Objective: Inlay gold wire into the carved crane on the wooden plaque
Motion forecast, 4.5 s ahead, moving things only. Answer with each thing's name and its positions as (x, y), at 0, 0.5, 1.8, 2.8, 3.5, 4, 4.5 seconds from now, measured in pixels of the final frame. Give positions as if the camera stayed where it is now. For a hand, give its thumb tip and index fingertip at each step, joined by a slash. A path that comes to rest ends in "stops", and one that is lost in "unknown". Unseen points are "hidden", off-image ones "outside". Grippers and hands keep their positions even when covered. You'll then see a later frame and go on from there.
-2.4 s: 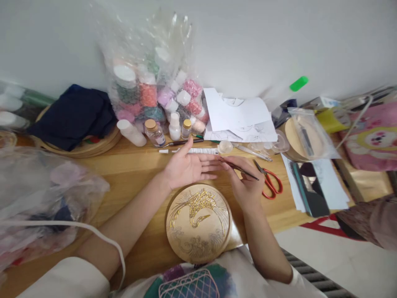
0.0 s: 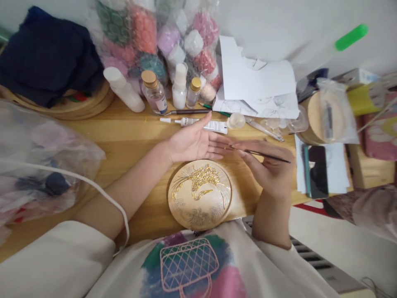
black tweezers: (256, 153) (235, 161) (228, 171) (226, 173) (225, 172) (227, 170) (237, 162)
left hand: (208, 113)/(236, 144) (200, 101)/(233, 127) (209, 105)/(232, 129) (210, 107)/(230, 130) (212, 103)/(230, 130) (211, 104)/(229, 131) (213, 106)/(233, 132)
right hand: (238, 151)/(231, 149) (217, 166)/(211, 166) (216, 172)/(207, 171) (215, 173)/(205, 172) (214, 173)/(204, 172) (214, 172)/(206, 171) (219, 168)/(213, 167)

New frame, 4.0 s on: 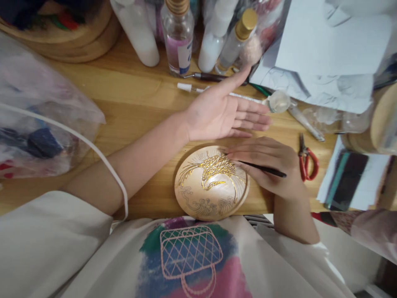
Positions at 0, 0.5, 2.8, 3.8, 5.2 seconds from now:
black tweezers: (254, 166) (273, 159) hidden hidden (258, 166)
right hand: (235, 163)/(226, 161) (244, 161)/(239, 158) unknown

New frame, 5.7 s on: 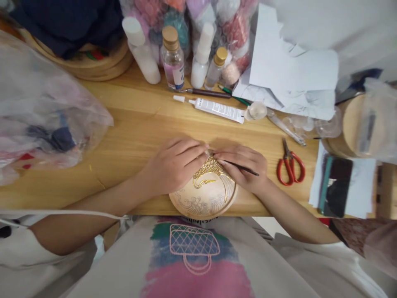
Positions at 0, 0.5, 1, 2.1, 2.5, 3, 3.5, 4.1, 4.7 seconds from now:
black tweezers: (235, 165) (232, 169) (230, 169) (236, 165) (235, 165) (237, 163) (238, 162) (241, 159) (251, 149)
right hand: (219, 163)/(214, 160) (219, 166)/(213, 161) (219, 167)/(213, 162) (222, 164)/(214, 160) (221, 164)/(213, 158) (222, 164)/(214, 158) (222, 162)/(215, 158) (223, 159)/(218, 155) (230, 149)/(226, 146)

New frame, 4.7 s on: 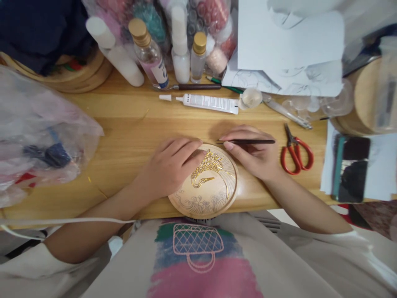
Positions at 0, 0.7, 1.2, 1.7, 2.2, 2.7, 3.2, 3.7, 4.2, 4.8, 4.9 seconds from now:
black tweezers: (246, 142) (247, 140) (247, 139) (238, 152) (235, 154) stops
right hand: (224, 144)/(220, 142) (224, 143)/(221, 141) (224, 142)/(221, 142) (218, 156)/(213, 153) stops

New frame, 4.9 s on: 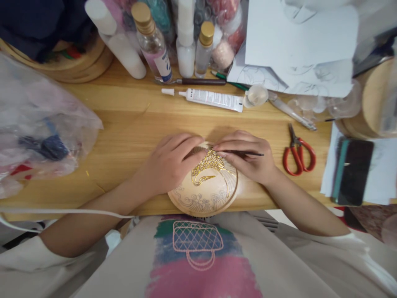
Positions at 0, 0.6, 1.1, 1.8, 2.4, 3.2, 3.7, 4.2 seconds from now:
black tweezers: (238, 151) (238, 151) (237, 151) (236, 152) (242, 147) (264, 127) (268, 115) (232, 114)
left hand: (198, 157)/(204, 153) (198, 157)/(205, 152) (198, 158)/(205, 153) (199, 157)/(204, 153) (198, 157)/(206, 153) (195, 154)/(208, 146) (196, 182)/(212, 151) (198, 184)/(211, 152)
right hand: (219, 155)/(213, 153) (219, 155)/(213, 152) (220, 154)/(212, 151) (218, 154)/(212, 151) (222, 150)/(216, 146) (240, 126)/(236, 123) (243, 109)/(238, 108) (208, 111)/(207, 112)

